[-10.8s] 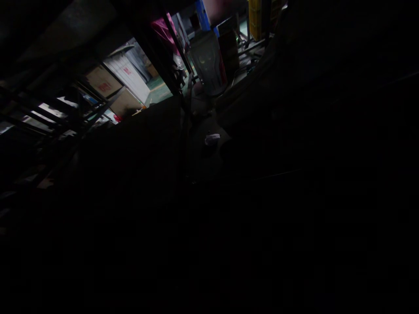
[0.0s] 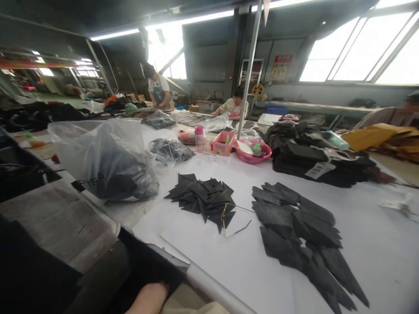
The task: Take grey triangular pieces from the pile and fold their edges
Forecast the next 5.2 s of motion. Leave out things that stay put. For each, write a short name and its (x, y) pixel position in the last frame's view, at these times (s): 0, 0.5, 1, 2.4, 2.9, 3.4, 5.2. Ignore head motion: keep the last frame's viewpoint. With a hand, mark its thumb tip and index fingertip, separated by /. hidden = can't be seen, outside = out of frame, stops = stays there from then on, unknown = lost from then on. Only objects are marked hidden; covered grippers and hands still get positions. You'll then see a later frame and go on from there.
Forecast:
pile of folded black triangles: (204, 197) (204, 197) (204, 197) (204, 197) (204, 197) (204, 197) (199, 189)

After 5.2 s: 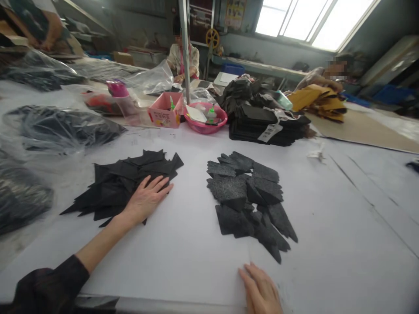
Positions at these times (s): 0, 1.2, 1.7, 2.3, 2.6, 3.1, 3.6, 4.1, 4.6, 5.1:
dark grey triangular piece: hidden (232, 202) (233, 221) (211, 258) (203, 263) (201, 264) (200, 265) (200, 266) (199, 266) (197, 268)
left hand: (164, 195)/(172, 188) (219, 209)/(219, 204) (231, 216)/(224, 214) (211, 269)/(207, 268) (191, 256)/(194, 258) (195, 248)/(197, 244) (192, 252)/(198, 245) (192, 253)/(197, 246) (192, 254)/(196, 246) (192, 257)/(198, 250)
right hand: (250, 283)/(243, 269) (241, 198)/(244, 194) (245, 223)/(243, 218) (214, 254)/(215, 245) (207, 259)/(207, 248) (209, 259)/(203, 251) (207, 262)/(201, 252) (207, 262)/(201, 252) stops

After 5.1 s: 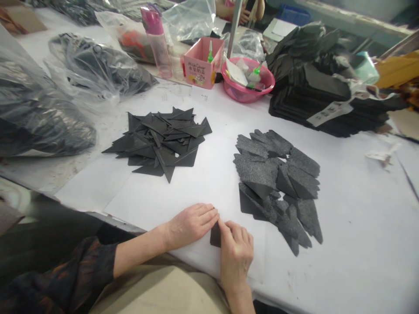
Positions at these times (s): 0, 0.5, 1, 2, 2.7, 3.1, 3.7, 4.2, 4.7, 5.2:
dark grey triangular piece: (216, 233) (220, 234) (219, 235) (218, 231) (220, 231) (219, 233) (219, 233) (221, 233) (223, 234) (225, 234)
left hand: (213, 222)/(219, 218) (212, 227)/(221, 221) (212, 227)/(221, 221) (211, 227)/(216, 224) (210, 227)/(216, 223) (209, 229)/(216, 224) (210, 227)/(219, 221) (211, 230)/(223, 224) (212, 232)/(224, 226) (220, 237)/(230, 231)
right hand: (223, 229)/(220, 220) (232, 243)/(226, 232) (234, 245)/(227, 232) (226, 227)/(222, 223) (230, 230)/(225, 224) (229, 236)/(221, 226) (231, 241)/(225, 230) (233, 244)/(227, 231) (237, 250)/(231, 237) (238, 252)/(233, 238)

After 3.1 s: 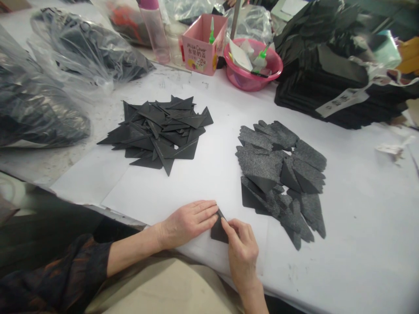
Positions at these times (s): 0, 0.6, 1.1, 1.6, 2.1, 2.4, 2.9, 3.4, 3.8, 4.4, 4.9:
dark grey triangular piece: (219, 228) (220, 227) (222, 228) (224, 228) (226, 228) stops
left hand: (210, 223)/(217, 219) (210, 221)/(220, 215) (211, 224)/(224, 219) (212, 226)/(225, 221) (221, 232)/(231, 225) (221, 233)/(231, 227) (225, 239)/(235, 232) (227, 243)/(239, 237) (227, 244)/(240, 240) (226, 245)/(242, 241) (233, 248)/(241, 240)
right hand: (230, 230)/(222, 221) (232, 235)/(226, 224) (234, 238)/(228, 226) (238, 244)/(232, 231) (239, 247)/(234, 233) (244, 251)/(238, 240) (245, 253)/(239, 242) (248, 255)/(242, 246) (249, 257)/(247, 248) stops

